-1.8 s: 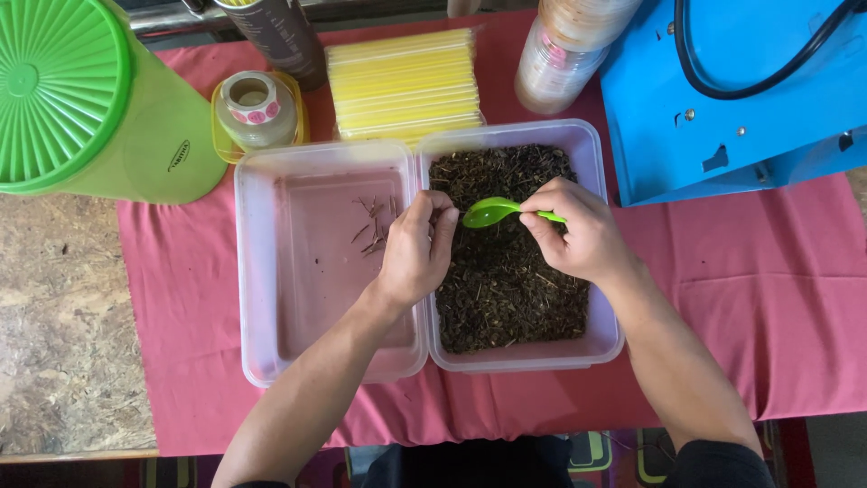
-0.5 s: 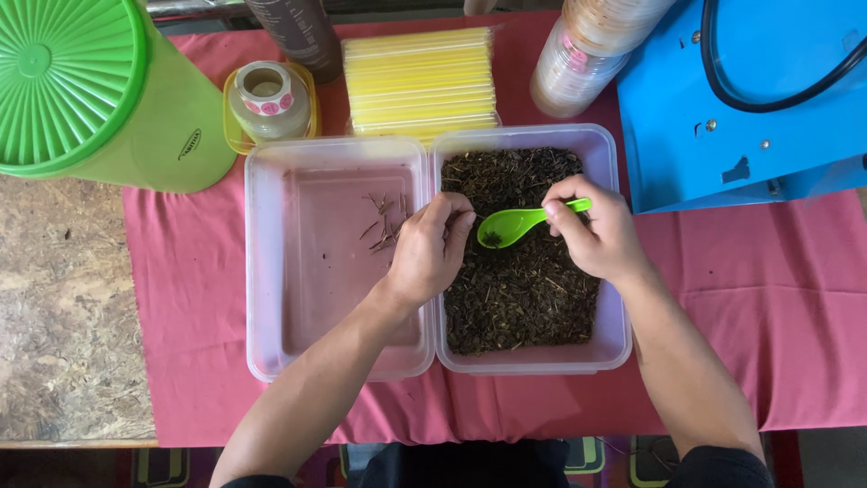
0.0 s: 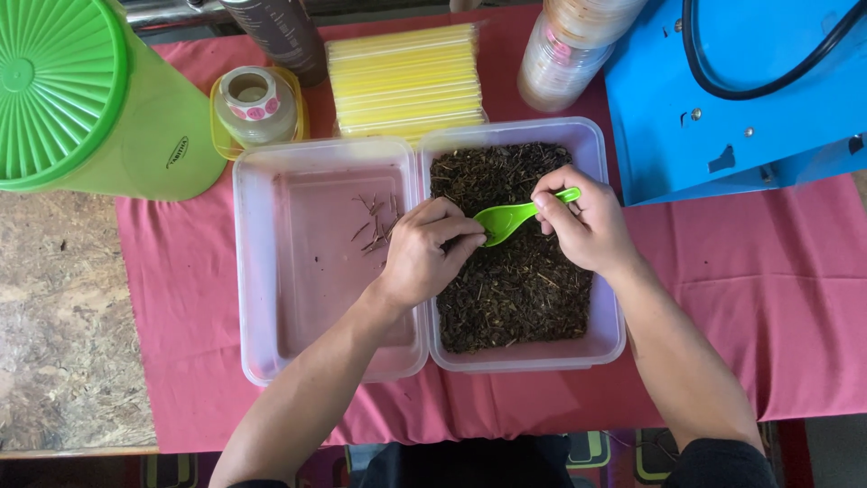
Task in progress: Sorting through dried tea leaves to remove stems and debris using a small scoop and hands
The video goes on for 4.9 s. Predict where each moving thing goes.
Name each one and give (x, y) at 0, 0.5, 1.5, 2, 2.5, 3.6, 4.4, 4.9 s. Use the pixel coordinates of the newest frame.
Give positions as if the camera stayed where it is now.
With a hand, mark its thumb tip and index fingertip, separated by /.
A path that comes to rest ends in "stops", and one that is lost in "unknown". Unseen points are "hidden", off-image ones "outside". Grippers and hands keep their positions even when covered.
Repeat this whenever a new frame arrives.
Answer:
small green plastic scoop: (513, 216) (513, 212) (513, 211) (515, 211) (513, 213) (513, 207) (515, 196) (506, 211)
left hand: (483, 233)/(480, 232) (481, 233)/(476, 235) (478, 231)/(470, 237) (483, 248)/(484, 227) (480, 245)/(484, 236) (471, 236)/(478, 236) (455, 223)/(465, 220) (381, 242)/(385, 234)

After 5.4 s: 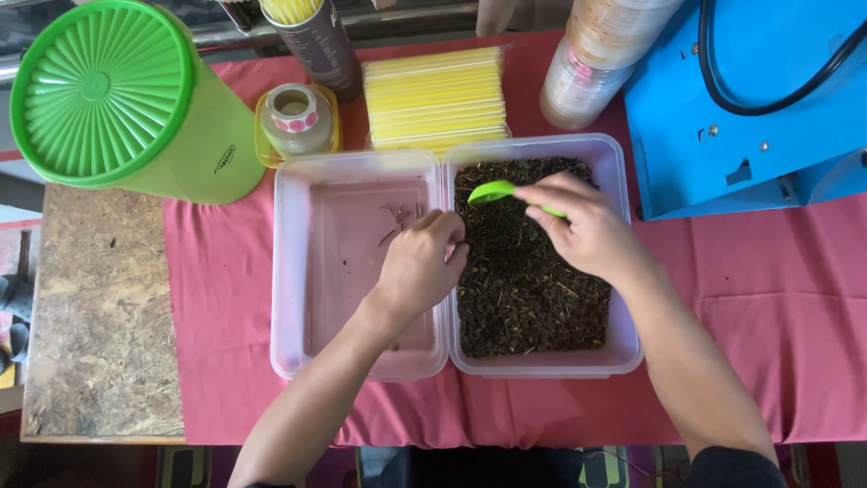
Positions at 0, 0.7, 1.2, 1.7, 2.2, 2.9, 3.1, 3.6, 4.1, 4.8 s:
small green plastic scoop: (503, 190) (478, 167) (507, 201) (513, 199) (515, 203) (519, 223) (521, 220) (517, 236) (528, 210) (514, 243)
left hand: (464, 250)/(459, 240) (452, 226)/(446, 223) (450, 230)/(448, 227) stops
right hand: (531, 204)/(515, 191) (499, 184)/(487, 172) (539, 217)/(523, 204) (534, 217)/(521, 208) (542, 213)/(529, 206) (538, 220)/(528, 222) (541, 218)/(532, 220) (535, 227)/(528, 234) (552, 212)/(541, 215) (534, 233)/(532, 246)

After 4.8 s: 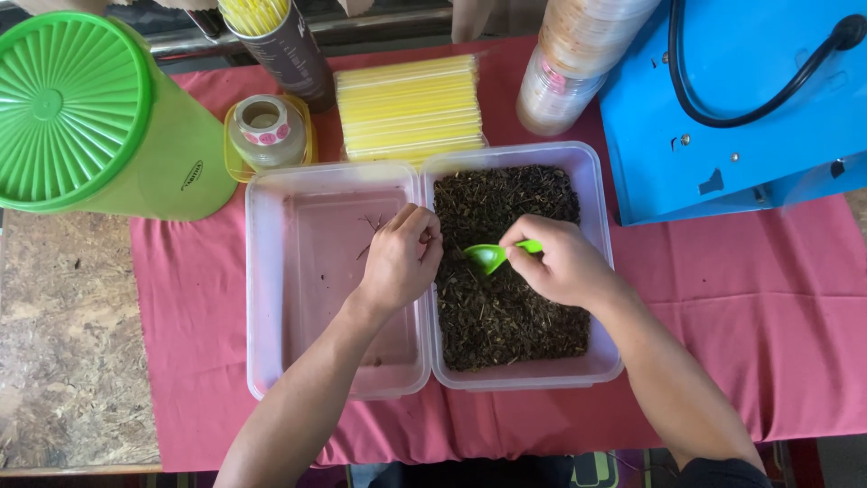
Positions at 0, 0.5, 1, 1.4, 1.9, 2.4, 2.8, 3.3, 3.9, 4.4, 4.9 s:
small green plastic scoop: (494, 255) (508, 226) (509, 219) (503, 215) (513, 232) (536, 200) (520, 225) (503, 253) (517, 251) (494, 256) (477, 285)
right hand: (514, 244)/(513, 258) (528, 217)/(527, 215) (529, 222)/(523, 230) (517, 217)/(509, 212) (523, 223)/(527, 232) (550, 196)/(550, 200) (529, 214)/(530, 225) (521, 246)/(520, 259) (533, 230)/(532, 248) (511, 258)/(513, 273) (491, 304)/(485, 312)

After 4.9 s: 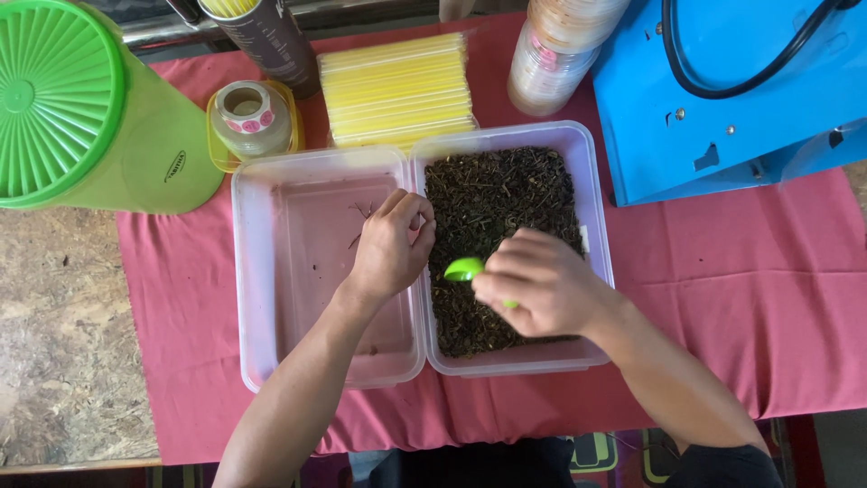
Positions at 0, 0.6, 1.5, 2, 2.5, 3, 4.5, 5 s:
small green plastic scoop: (470, 270) (486, 229) (499, 218) (515, 233) (507, 220) (504, 215) (496, 217) (488, 216)
left hand: (429, 226)/(428, 222) (430, 225)/(428, 221) (432, 228)/(428, 222) (432, 228)/(430, 224) (430, 227)/(428, 223) (445, 232)/(444, 232) (448, 224)/(445, 228) (446, 221)/(445, 224)
right hand: (484, 289)/(478, 298) (505, 236)/(490, 233) (511, 225)/(503, 225) (523, 219)/(527, 228) (521, 204)/(514, 213) (522, 205)/(521, 211) (513, 208)/(511, 210) (504, 205)/(500, 204)

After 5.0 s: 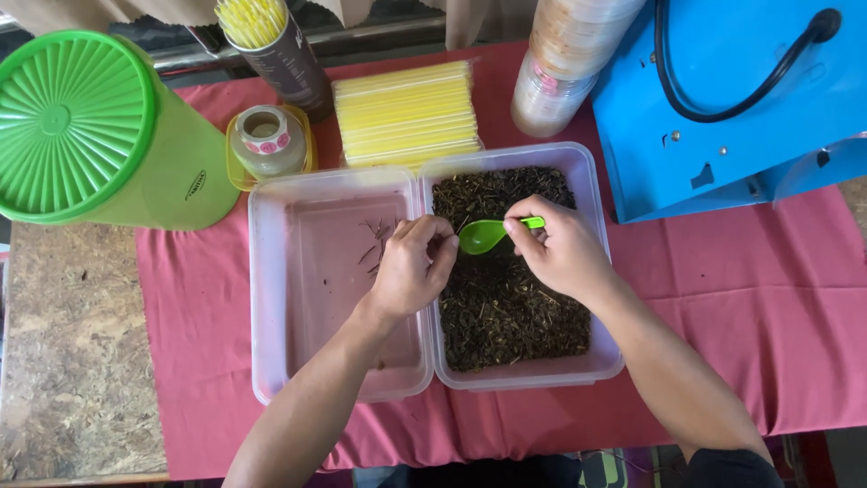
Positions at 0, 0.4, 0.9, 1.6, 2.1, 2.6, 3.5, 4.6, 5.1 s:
small green plastic scoop: (493, 232) (489, 244) (505, 234) (506, 235) (506, 236) (506, 236) (501, 233) (516, 198) (508, 204)
left hand: (453, 237)/(452, 240) (455, 234)/(454, 239) (467, 247)/(466, 243) (464, 247)/(459, 249) (462, 265)/(469, 247) (469, 262)/(474, 256) (377, 245)/(379, 236) (443, 219)/(445, 216) (449, 227)/(451, 220)
right hand: (509, 221)/(505, 221) (508, 228)/(504, 227) (523, 217)/(519, 215) (527, 216)/(523, 217) (528, 217)/(525, 217) (526, 215)/(523, 216) (519, 226)/(516, 230) (543, 212)/(527, 194) (527, 220)/(516, 210)

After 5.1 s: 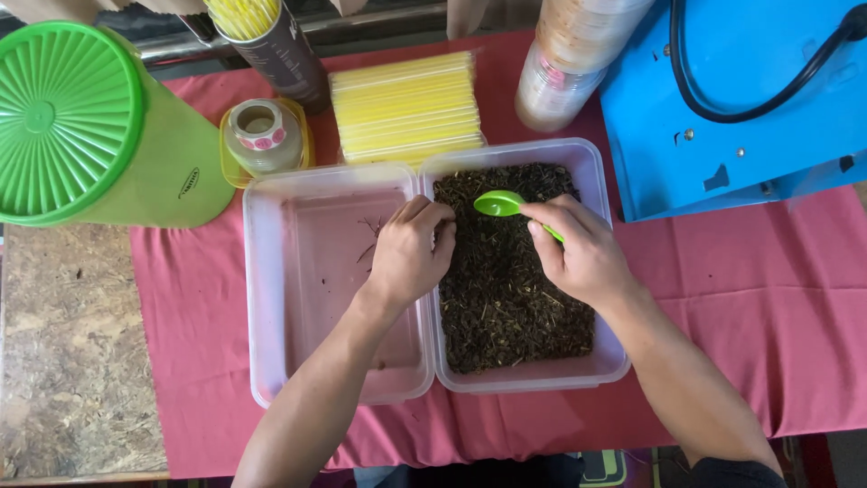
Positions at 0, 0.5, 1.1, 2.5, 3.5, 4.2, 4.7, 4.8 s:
small green plastic scoop: (511, 205) (505, 233) (490, 255) (524, 222) (520, 220) (535, 247) (539, 217) (535, 215)
right hand: (530, 221)/(519, 211) (527, 234)/(516, 234) (510, 242)/(508, 250) (544, 225)/(538, 229) (541, 217)/(537, 219) (551, 218)/(561, 225) (561, 200)/(563, 209) (557, 198)/(554, 209)

